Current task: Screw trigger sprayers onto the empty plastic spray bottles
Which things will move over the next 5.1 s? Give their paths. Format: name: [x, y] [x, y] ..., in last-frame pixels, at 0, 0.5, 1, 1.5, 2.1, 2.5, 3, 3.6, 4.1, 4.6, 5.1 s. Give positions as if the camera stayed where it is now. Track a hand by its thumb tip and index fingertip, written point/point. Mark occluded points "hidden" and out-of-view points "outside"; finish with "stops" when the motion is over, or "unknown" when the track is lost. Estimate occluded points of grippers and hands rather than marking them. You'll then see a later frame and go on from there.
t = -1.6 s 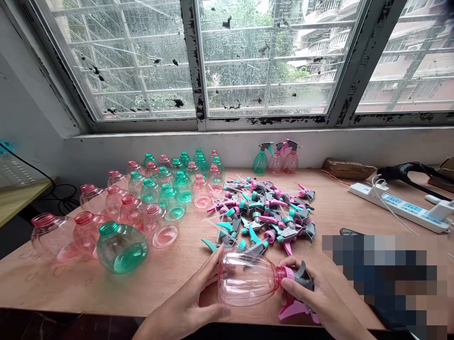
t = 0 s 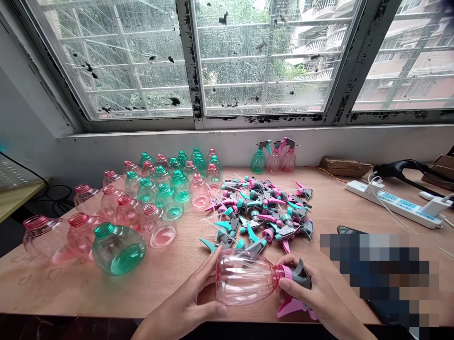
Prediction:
left hand: [226, 311]/[222, 247] [224, 310]/[221, 248] [225, 309]/[220, 246] [226, 310]/[220, 245] [226, 309]/[221, 245] [227, 309]/[220, 244] [226, 305]/[219, 243] [226, 302]/[218, 240] [226, 304]/[220, 243] [226, 309]/[220, 244] [225, 310]/[221, 247]

